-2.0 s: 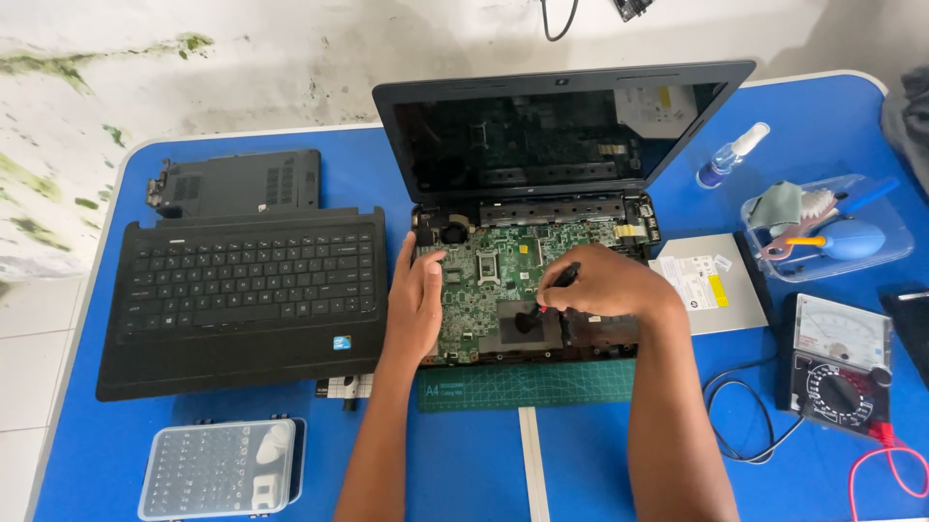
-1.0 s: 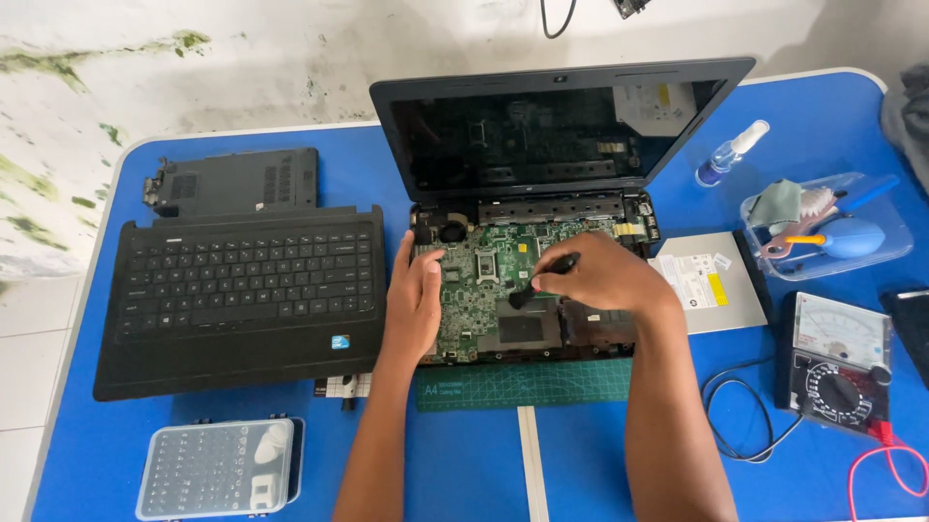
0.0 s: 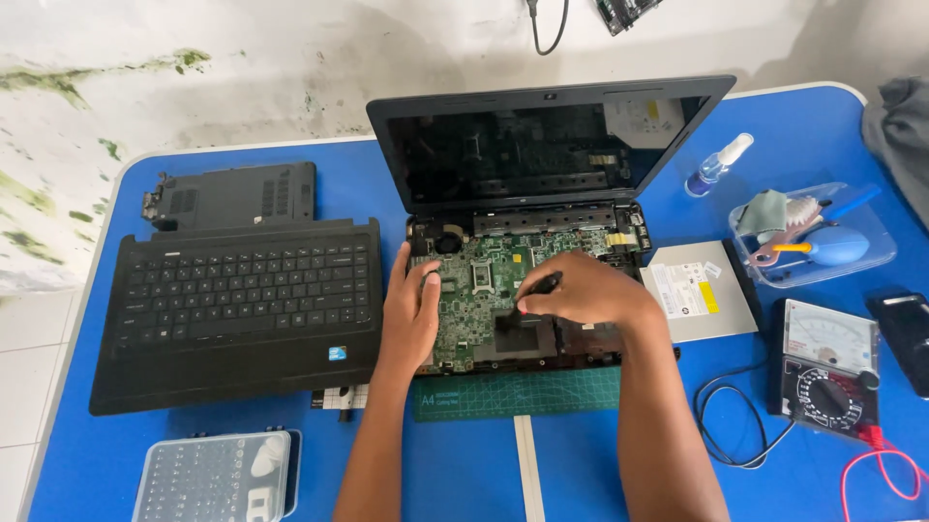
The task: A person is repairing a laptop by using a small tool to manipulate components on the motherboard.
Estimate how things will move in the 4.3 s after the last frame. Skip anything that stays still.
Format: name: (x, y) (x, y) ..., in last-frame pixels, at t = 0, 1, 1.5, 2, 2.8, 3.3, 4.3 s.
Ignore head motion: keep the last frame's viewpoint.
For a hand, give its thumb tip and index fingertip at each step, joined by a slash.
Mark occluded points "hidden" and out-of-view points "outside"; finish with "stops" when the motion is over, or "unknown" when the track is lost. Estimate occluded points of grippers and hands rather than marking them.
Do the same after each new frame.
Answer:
small black cleaning brush: (530, 299) (530, 311) (527, 300) (526, 310) (523, 301) (528, 320) (568, 288)
right hand: (521, 309)/(513, 295) (518, 320)/(507, 313) (517, 308)/(507, 292) (514, 321)/(507, 305) (514, 309)/(504, 296) (514, 331)/(506, 312) (556, 293)/(557, 282)

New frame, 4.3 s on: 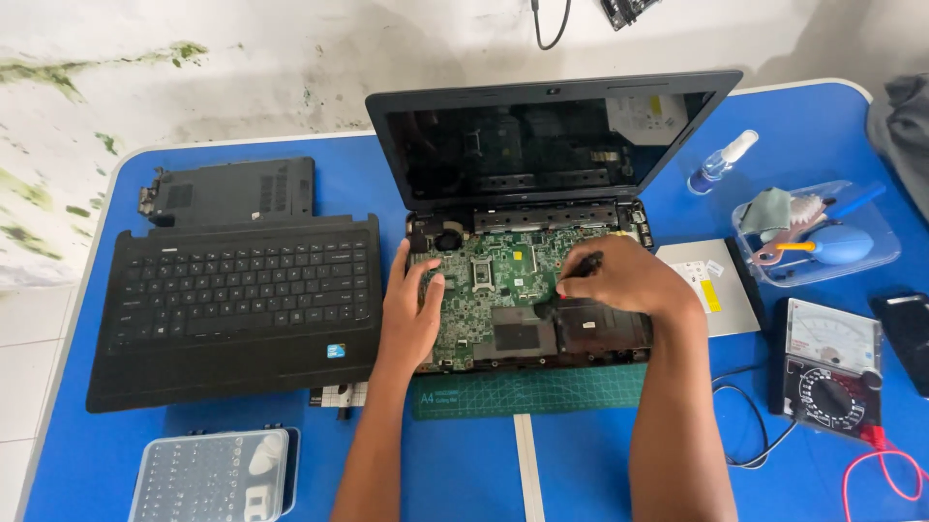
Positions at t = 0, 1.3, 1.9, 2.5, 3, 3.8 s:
small black cleaning brush: (569, 286) (574, 270) (569, 276) (576, 240) (576, 254) (575, 236)
right hand: (557, 290)/(558, 279) (565, 268)/(568, 270) (557, 276)/(558, 281) (567, 243)/(570, 235) (571, 254)/(571, 252) (563, 245)/(566, 232)

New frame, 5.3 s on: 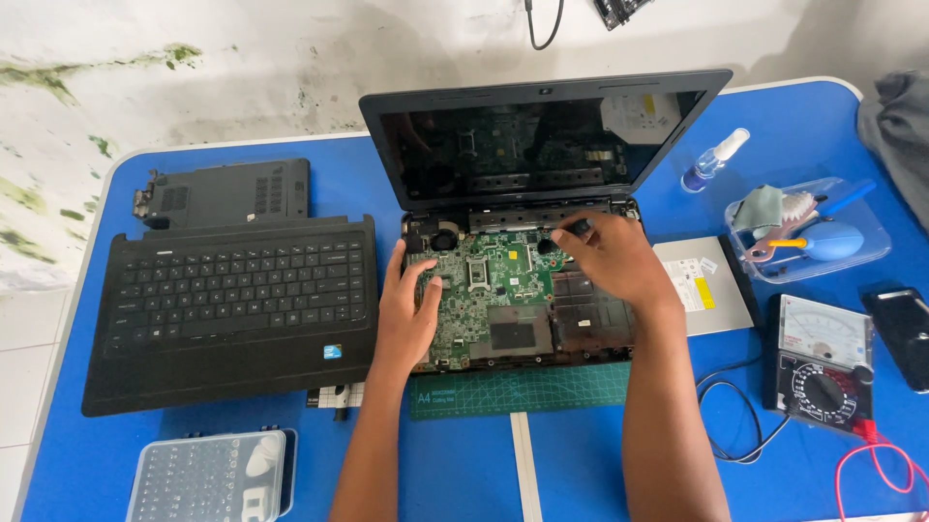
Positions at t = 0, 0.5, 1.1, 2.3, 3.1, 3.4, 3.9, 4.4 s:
small black cleaning brush: (565, 236) (565, 239) (576, 234) (580, 236) (590, 234) (586, 239) (592, 236) (587, 241)
right hand: (558, 238)/(557, 231) (554, 238)/(551, 234) (572, 235)/(568, 231) (567, 236)/(569, 234) (586, 233)/(584, 229) (579, 239)/(582, 247) (587, 231)/(588, 233) (585, 238)/(582, 246)

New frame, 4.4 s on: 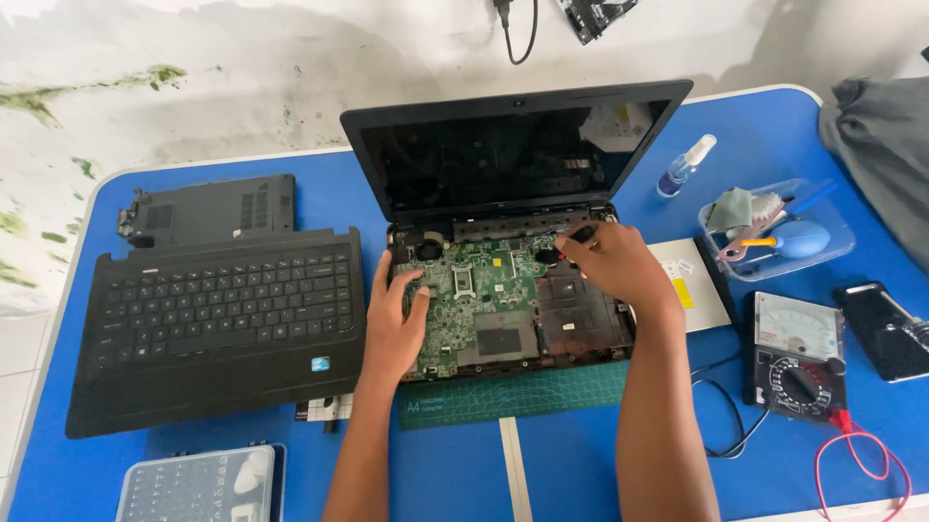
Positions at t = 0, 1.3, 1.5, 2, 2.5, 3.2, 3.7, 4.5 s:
right hand: (564, 242)/(562, 250) (563, 243)/(564, 250) (567, 236)/(563, 239) (553, 255)/(566, 274) (553, 239)/(570, 267) (549, 234)/(565, 267) (555, 237)/(559, 244) (556, 238)/(560, 236)

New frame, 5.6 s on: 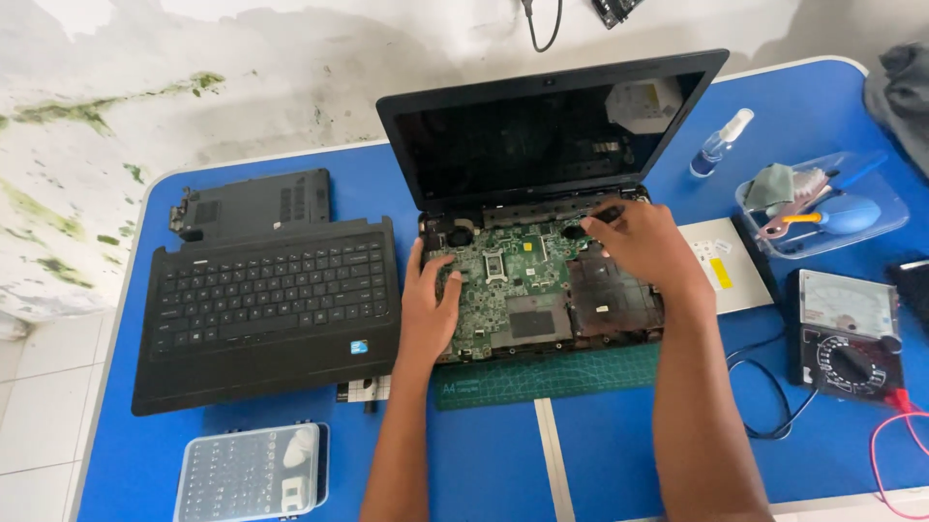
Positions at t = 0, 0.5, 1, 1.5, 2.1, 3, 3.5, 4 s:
small black cleaning brush: (592, 223) (596, 221) (596, 221) (594, 222) (599, 220) (552, 257) (540, 234) (537, 247)
right hand: (584, 228)/(588, 224) (586, 223)/(592, 218) (590, 224)/(589, 220) (588, 223)/(590, 216) (589, 223)/(593, 222) (542, 261)/(541, 262) (539, 246)/(531, 235) (534, 246)/(528, 239)

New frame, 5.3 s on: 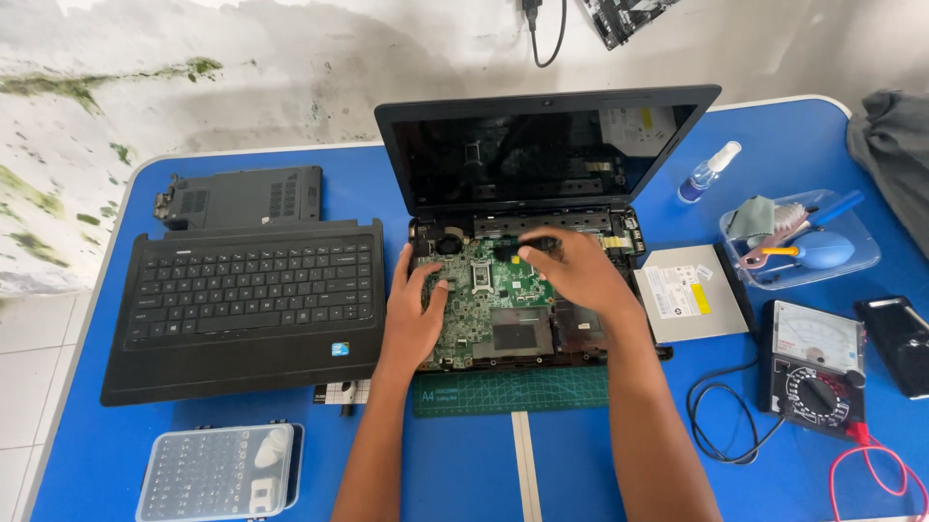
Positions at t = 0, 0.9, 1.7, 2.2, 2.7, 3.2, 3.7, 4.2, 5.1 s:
small black cleaning brush: (525, 248) (507, 273) (504, 276) (509, 255) (510, 258) (505, 269) (510, 247) stops
right hand: (526, 253)/(518, 246) (500, 270)/(496, 272) (501, 274)/(495, 274) (509, 259)/(503, 251) (507, 263)/(501, 253) (500, 271)/(498, 266) (511, 258)/(502, 245) (504, 256)/(498, 252) (512, 253)/(503, 249)

